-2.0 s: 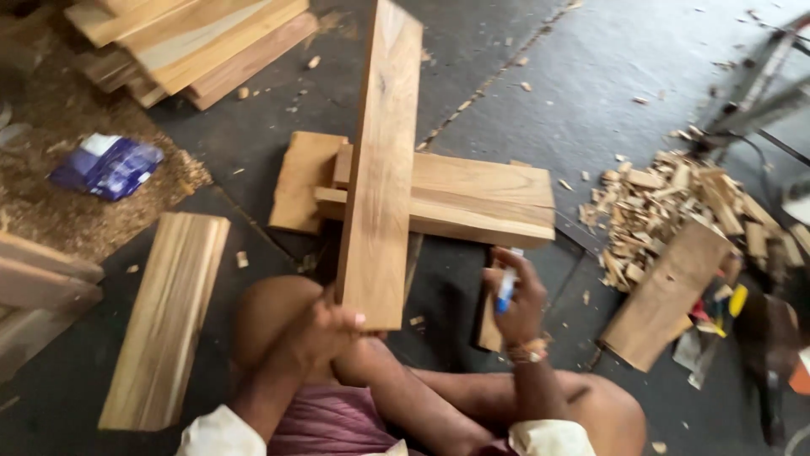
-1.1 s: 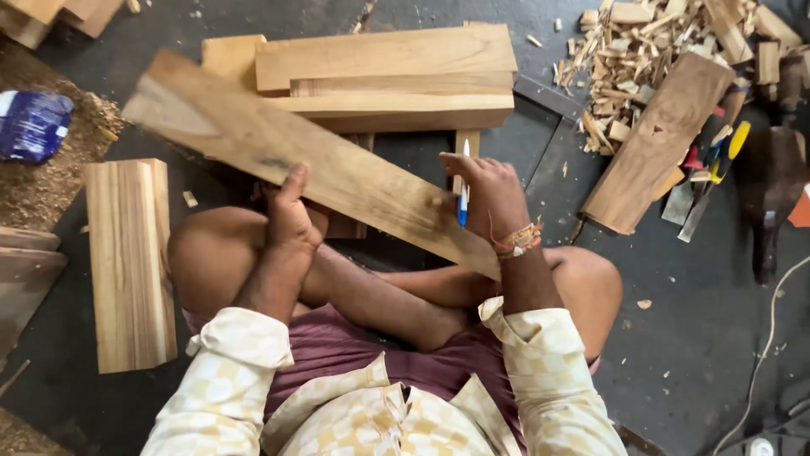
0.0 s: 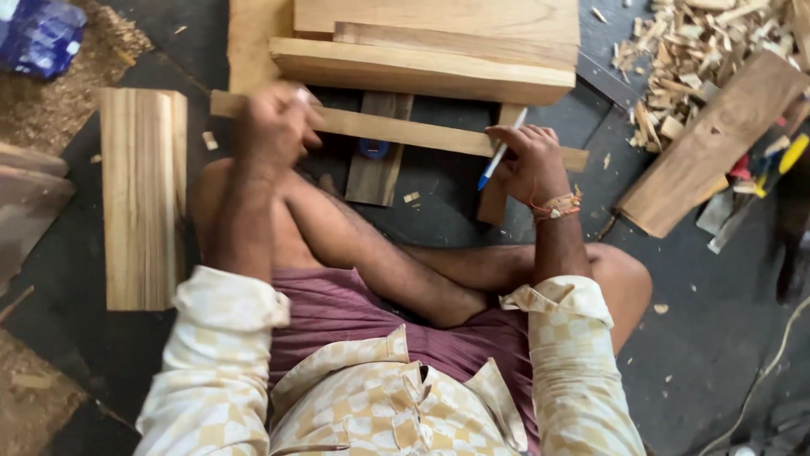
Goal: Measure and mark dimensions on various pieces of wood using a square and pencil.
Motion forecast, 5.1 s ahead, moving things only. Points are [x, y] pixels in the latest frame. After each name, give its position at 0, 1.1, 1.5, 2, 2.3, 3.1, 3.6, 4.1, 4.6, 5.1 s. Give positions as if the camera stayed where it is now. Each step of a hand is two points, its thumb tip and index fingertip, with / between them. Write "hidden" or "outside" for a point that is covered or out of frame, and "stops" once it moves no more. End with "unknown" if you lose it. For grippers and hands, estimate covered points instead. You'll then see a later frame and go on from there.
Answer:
long wooden plank: [399, 132] [425, 141] [415, 156] [398, 153] [403, 147] [408, 155] [385, 156] [389, 149] [379, 145] [391, 147]
white and blue pen: [501, 151] [530, 170] [530, 163] [527, 159] [421, 156] [615, 170] [594, 166] [411, 168] [562, 151] [494, 149]
left hand: [311, 106]/[316, 106] [274, 124]/[272, 93] [281, 115]/[273, 100] [265, 98]/[259, 104] [271, 88]/[258, 90] [275, 89]/[256, 85] [271, 103]/[252, 102] [221, 165]/[204, 164] [228, 160]/[213, 159] unknown
right hand: [506, 165]/[491, 134] [510, 168]/[523, 151] [506, 171]/[520, 153] [495, 144]/[486, 146] [399, 157]/[397, 146] [592, 164]/[590, 156] [577, 136]/[575, 129] [385, 155]/[385, 153] [530, 133]/[525, 136] [474, 131]/[485, 132]

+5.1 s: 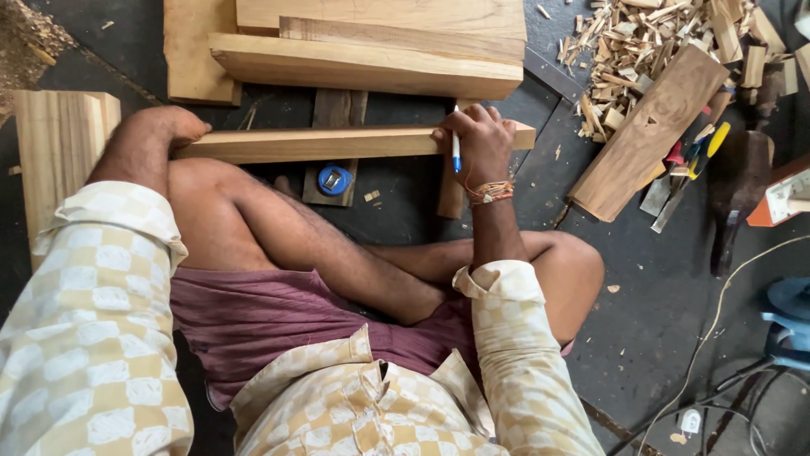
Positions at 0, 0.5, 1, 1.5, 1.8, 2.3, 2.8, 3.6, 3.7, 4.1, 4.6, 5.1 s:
long wooden plank: [351, 143] [357, 151] [362, 157] [348, 138] [352, 147] [342, 151] [340, 140] [346, 135] [352, 139] [363, 141] [358, 137] [355, 139]
white and blue pen: [456, 143] [509, 203] [445, 194] [417, 176] [432, 187] [527, 173] [516, 172] [509, 163] [512, 162] stops
medium pale wooden plank: [366, 66] [366, 66] [366, 66] [366, 66] [366, 66] [391, 101] [416, 90] [433, 89] [435, 91] [429, 92] [406, 92] [387, 102]
short brown wooden plank: [401, 38] [401, 38] [401, 38] [401, 38] [401, 38] [405, 105] [415, 93] [426, 87] [427, 89] [431, 89] [417, 87] [408, 93]
right hand: [436, 125]/[446, 126] [511, 180]/[493, 181] [420, 163]/[405, 172] [407, 176]/[404, 165] [418, 186]/[423, 165] [514, 165]/[540, 142] [489, 155]/[514, 135] [486, 147]/[512, 131] [488, 144]/[516, 127] stops

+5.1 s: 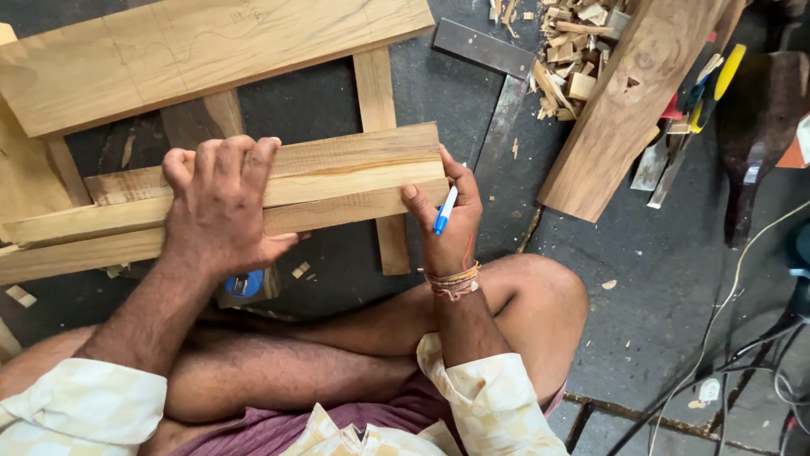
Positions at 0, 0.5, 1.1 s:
long wooden plank: [218, 231] [214, 231] [199, 237]
white and blue pen: [447, 208] [447, 206] [475, 194]
left hand: [299, 239]/[266, 143] [299, 238]/[270, 141] [286, 199]/[237, 105]
right hand: [404, 186]/[436, 148] [404, 185]/[434, 153] [445, 167]/[464, 152]

